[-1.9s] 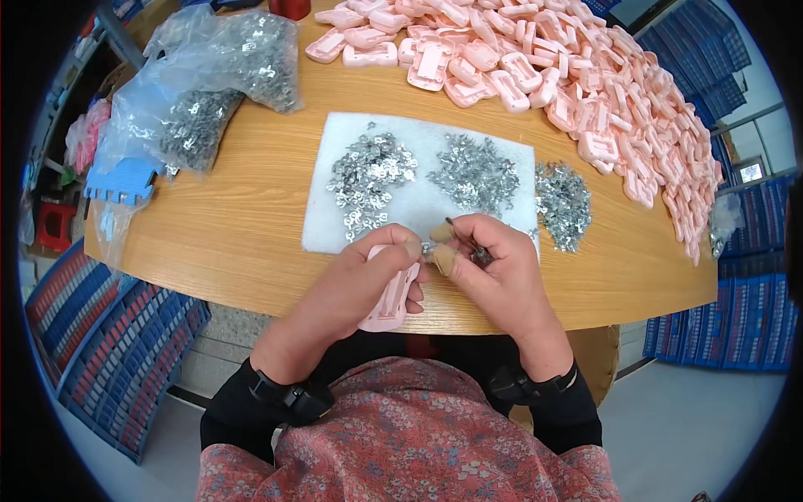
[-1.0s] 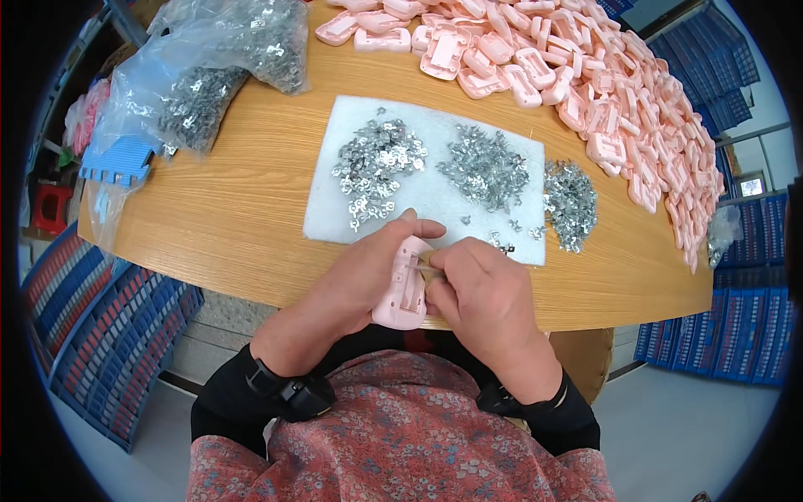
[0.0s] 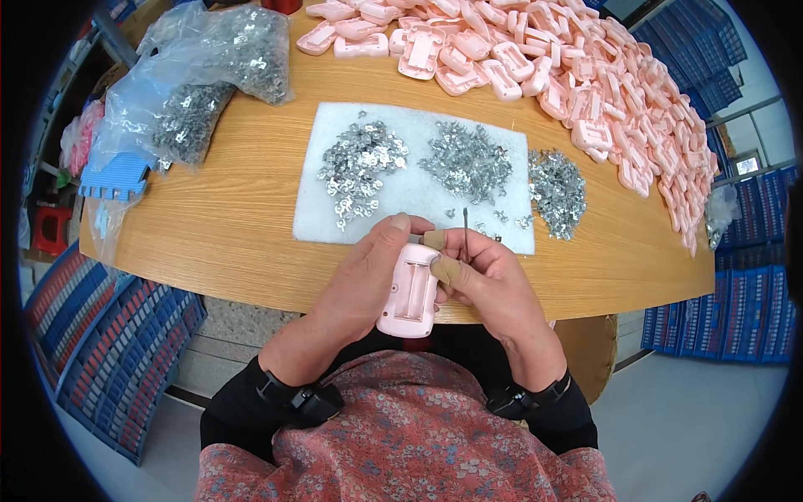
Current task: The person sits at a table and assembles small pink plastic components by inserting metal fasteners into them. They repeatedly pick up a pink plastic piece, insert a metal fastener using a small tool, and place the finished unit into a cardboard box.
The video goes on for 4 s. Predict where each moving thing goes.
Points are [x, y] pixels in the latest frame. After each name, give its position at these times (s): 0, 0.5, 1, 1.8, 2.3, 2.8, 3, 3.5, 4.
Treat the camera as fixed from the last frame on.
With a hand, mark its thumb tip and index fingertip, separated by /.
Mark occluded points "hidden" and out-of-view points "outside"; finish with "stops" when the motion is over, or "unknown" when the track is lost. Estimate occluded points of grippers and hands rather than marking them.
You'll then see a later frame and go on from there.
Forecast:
pink plastic battery housing: [412, 291] [422, 291] [369, 275] [404, 259] [419, 246] [402, 252] [384, 252] [347, 258] [365, 223]
small screwdriver: [465, 238] [473, 238] [467, 253] [468, 279] [484, 255] [468, 263] [454, 269] [451, 158] [459, 197]
left hand: [401, 217]/[429, 228] [422, 276]/[436, 239] [379, 242]/[413, 242] [389, 235]/[402, 214] [392, 244]/[398, 211] [391, 244]/[390, 193] [372, 236]/[377, 190] [354, 236]/[377, 204] [395, 219]/[393, 186]
right hand: [436, 262]/[425, 249] [444, 259]/[437, 251] [432, 262]/[429, 233] [431, 297]/[443, 261] [448, 266]/[445, 250] [436, 278]/[426, 270] [439, 278]/[434, 267] [451, 167]/[448, 156] [439, 212]/[442, 197]

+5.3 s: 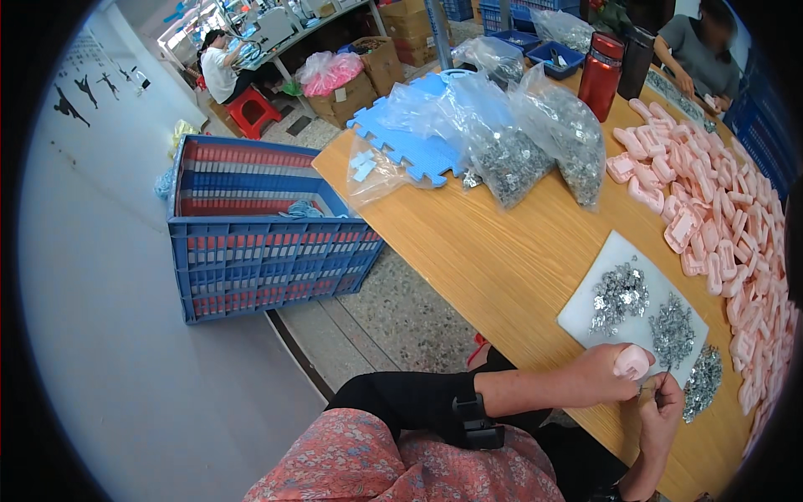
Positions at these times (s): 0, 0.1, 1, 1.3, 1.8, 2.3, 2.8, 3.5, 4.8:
pink plastic battery housing: [630, 368] [625, 370] [600, 390] [601, 390] [603, 390] [608, 396] [606, 404] [600, 378] [615, 424]
small screwdriver: [662, 384] [668, 388] [639, 384] [632, 382] [640, 383] [648, 376] [654, 383] [648, 395] [626, 446]
left hand: [633, 385]/[645, 368] [640, 366]/[645, 366] [616, 354]/[623, 385] [621, 355]/[625, 384] [620, 356]/[622, 389] [627, 359]/[636, 373] [613, 388]/[628, 373] [615, 362]/[630, 370] [626, 399]/[644, 365]
right hand: [641, 389]/[647, 396] [650, 389]/[653, 397] [625, 390]/[637, 379] [625, 388]/[636, 386] [632, 390]/[640, 377] [641, 383]/[641, 374] [639, 386]/[630, 385] [631, 391]/[634, 383] [608, 444]/[622, 426]

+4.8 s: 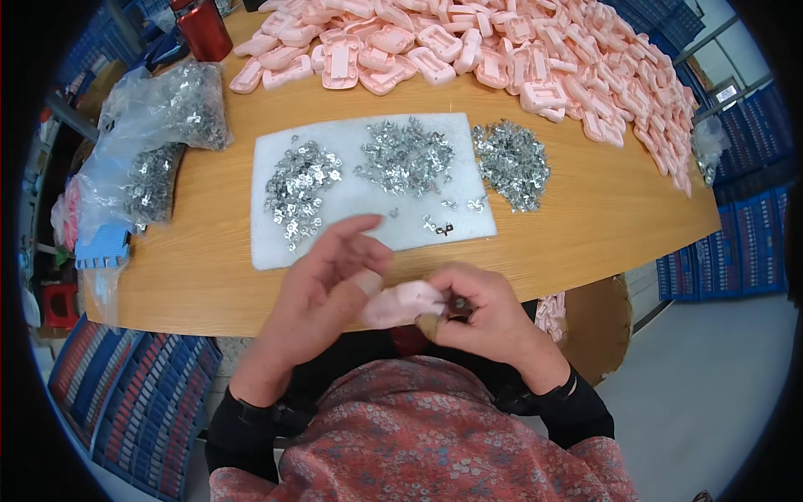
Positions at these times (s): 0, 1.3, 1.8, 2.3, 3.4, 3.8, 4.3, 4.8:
pink plastic battery housing: [404, 304] [348, 278] [349, 281] [348, 280] [349, 273] [378, 250] [364, 261] [375, 278]
small screwdriver: [455, 305] [396, 212] [436, 218] [445, 206] [458, 203] [444, 239] [454, 228] [413, 253]
small metal battery contact: hidden hidden [395, 229] [412, 218] [432, 220] [407, 238] [394, 245] [380, 253]
left hand: [374, 280]/[374, 224] [319, 227]/[378, 231] [324, 229]/[383, 234] [325, 229]/[384, 234] [367, 254]/[379, 231] [395, 250]/[394, 210] [340, 216]/[389, 211] [347, 227]/[403, 232]
right hand: [429, 322]/[424, 294] [407, 226]/[408, 212] [414, 237]/[416, 223] [428, 223]/[432, 214] [442, 217]/[441, 200] [424, 249]/[421, 229] [426, 250]/[430, 243] [407, 265]/[400, 246]

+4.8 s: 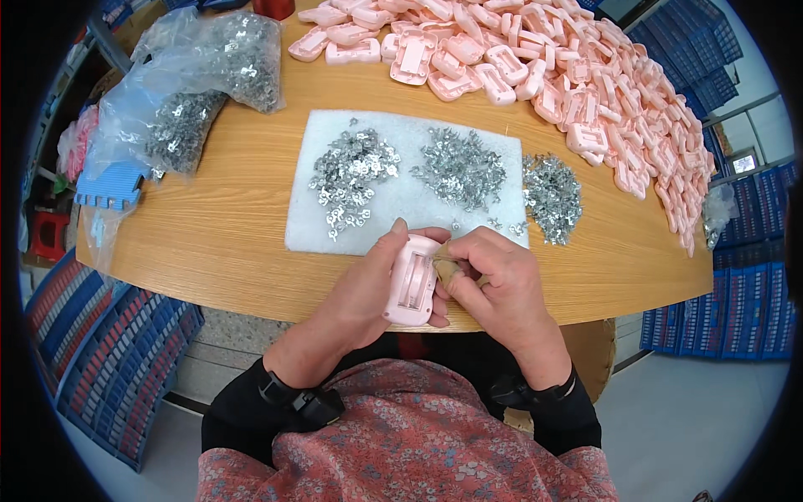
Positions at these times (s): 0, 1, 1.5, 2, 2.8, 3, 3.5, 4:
pink plastic battery housing: [413, 280] [418, 281] [422, 284] [429, 286] [389, 265] [390, 268] [392, 263] [400, 260]
small screwdriver: [462, 264] [476, 257] [474, 267] [473, 247] [468, 265] [470, 263] [426, 290] [485, 311]
left hand: [397, 224]/[448, 240] [408, 223]/[449, 249] [411, 227]/[452, 247] [415, 253]/[432, 236] [402, 237]/[434, 242] [400, 237]/[436, 246] [412, 238]/[427, 234] [408, 232]/[452, 239]
right hand: [452, 274]/[451, 255] [459, 265]/[462, 245] [450, 272]/[456, 247] [450, 266]/[443, 254] [442, 270]/[446, 249] [444, 268]/[455, 242] [427, 296]/[427, 268] [468, 311]/[471, 276]

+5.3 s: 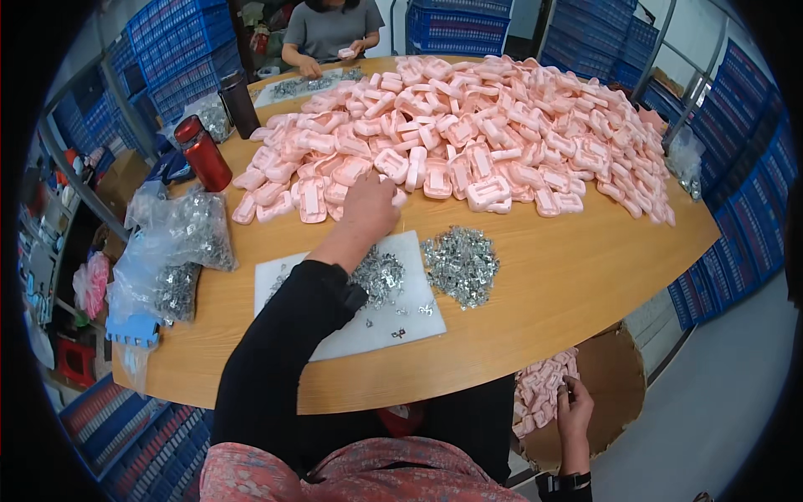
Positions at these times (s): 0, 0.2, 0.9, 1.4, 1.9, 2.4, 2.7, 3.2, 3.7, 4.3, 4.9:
pink plastic battery housing: [390, 193] [398, 209] [374, 217] [325, 369] [354, 353] [366, 352] [362, 347] [375, 365] [381, 367] [379, 370] [383, 382]
small screwdriver: [568, 389] [573, 386] [558, 384] [425, 335] [429, 338] [428, 345] [422, 338] [398, 348] [392, 344] [409, 332] [416, 343]
small metal battery contact: [398, 333] [398, 333] [398, 333] [400, 331] [395, 345] [395, 352] [393, 344] [374, 348] hidden hidden hidden
left hand: [394, 208]/[393, 194] [391, 217]/[383, 205] [388, 195]/[382, 208] [329, 363]/[344, 345] [369, 349]/[375, 323] [385, 351]/[392, 325] [383, 341]/[383, 316] [357, 326]/[398, 331] [368, 328]/[404, 337] [365, 333]/[396, 330] [377, 366]/[395, 342]
right hand: [565, 390]/[567, 380] [568, 385]/[570, 374] [546, 382]/[547, 372] [425, 339]/[420, 323] [416, 342]/[414, 332] [411, 351]/[410, 341] [404, 353]/[403, 347] [397, 358]/[394, 344] [402, 352]/[399, 338] [392, 352]/[392, 344] [394, 360]/[395, 354]

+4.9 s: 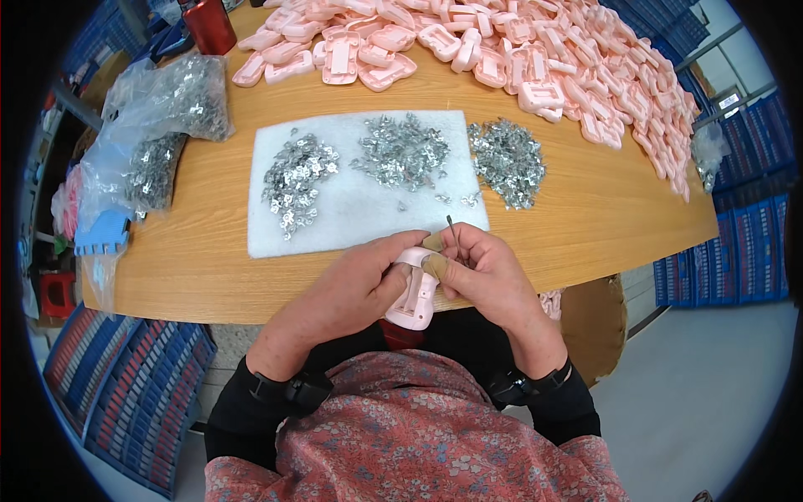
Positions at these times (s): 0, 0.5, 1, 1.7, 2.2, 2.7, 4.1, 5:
pink plastic battery housing: [413, 287] [364, 263] [373, 260] [431, 242] [364, 281] [359, 277] [342, 227] [367, 252]
small screwdriver: [455, 241] [448, 259] [408, 287] [491, 257] [452, 197] [368, 151] [417, 209] [395, 216]
left hand: [403, 266]/[426, 237] [367, 226]/[405, 228] [383, 237]/[397, 218] [390, 248]/[402, 208] [362, 247]/[401, 243] [355, 242]/[394, 237] [366, 225]/[355, 182] [339, 206]/[390, 208]
right hand: [428, 260]/[425, 253] [422, 262]/[417, 244] [397, 299]/[392, 254] [459, 265]/[464, 256] [430, 212]/[426, 195] [374, 163]/[378, 154] [396, 232]/[399, 218] [393, 233]/[384, 213]

